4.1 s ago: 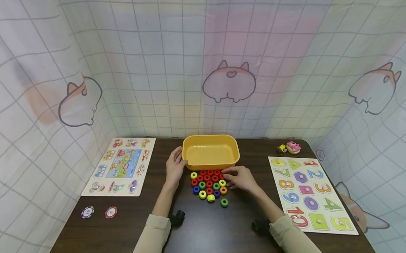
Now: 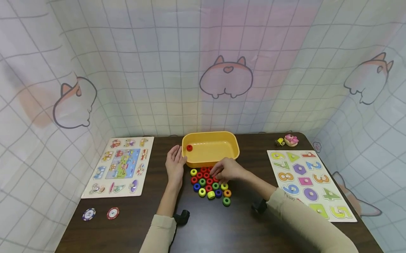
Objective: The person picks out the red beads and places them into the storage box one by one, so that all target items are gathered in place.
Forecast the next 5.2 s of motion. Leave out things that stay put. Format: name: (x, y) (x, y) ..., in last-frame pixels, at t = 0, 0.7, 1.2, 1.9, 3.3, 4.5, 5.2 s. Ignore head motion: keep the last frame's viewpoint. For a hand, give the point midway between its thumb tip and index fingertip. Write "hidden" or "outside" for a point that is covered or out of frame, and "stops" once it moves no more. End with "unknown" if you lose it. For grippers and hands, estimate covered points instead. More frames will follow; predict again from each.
red bead: (216, 178) (205, 149) (197, 147) stops
red bead: (209, 181) (209, 181) (209, 181) (209, 181) (205, 171) (203, 146) (203, 146)
right hand: (213, 174) (203, 145) (197, 143) (200, 155) (204, 164) (206, 142) (205, 186)

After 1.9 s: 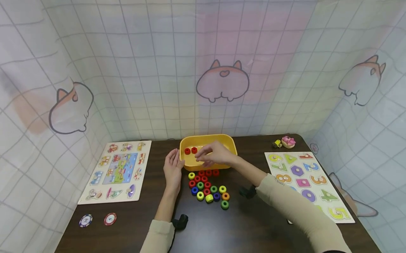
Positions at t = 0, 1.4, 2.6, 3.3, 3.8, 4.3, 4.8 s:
red bead: (207, 185) (203, 174) (201, 149) stops
red bead: (207, 191) (207, 191) (207, 191) (206, 198) (206, 199) (208, 156) (208, 148)
right hand: (198, 158) (202, 167) (204, 145) (203, 190) (202, 191) (206, 151) (208, 144)

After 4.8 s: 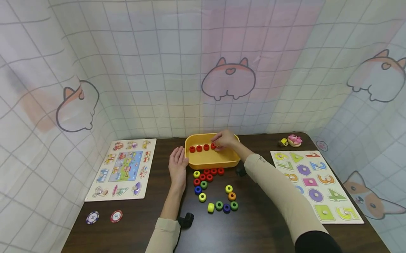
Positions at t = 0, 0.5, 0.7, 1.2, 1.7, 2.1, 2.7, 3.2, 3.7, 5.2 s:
red bead: (209, 178) (209, 178) (209, 178) (210, 178) (213, 184) (217, 147) stops
red bead: (221, 171) (221, 171) (221, 171) (221, 171) (221, 171) (221, 171) (221, 171) (221, 171) (222, 177) (194, 158)
right hand: (212, 142) (213, 145) (210, 159) (208, 176) (210, 176) (214, 143) (215, 142) (219, 167) (219, 175) (195, 153)

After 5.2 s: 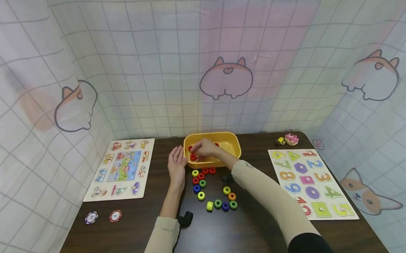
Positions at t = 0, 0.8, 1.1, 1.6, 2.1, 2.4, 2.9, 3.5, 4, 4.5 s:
red bead: (201, 176) (201, 177) (204, 179) (202, 169) (202, 155) stops
red bead: (213, 171) (213, 171) (213, 171) (213, 171) (213, 171) (213, 171) (213, 171) (212, 174) (213, 184) (212, 166)
right hand: (194, 152) (199, 174) (202, 176) (200, 164) (200, 150) (200, 151) (206, 160) (213, 175) (211, 177) (210, 160)

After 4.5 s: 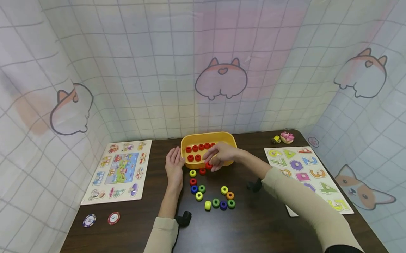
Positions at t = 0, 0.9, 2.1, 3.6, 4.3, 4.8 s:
red bead: (209, 165) (204, 156) stops
red bead: (202, 171) (202, 171) (208, 185) hidden hidden (210, 155)
red bead: (193, 182) (193, 182) (193, 182) (193, 182) (198, 172) (216, 151)
right hand: (207, 159) (199, 152) (204, 180) (194, 172) (197, 167) (214, 147)

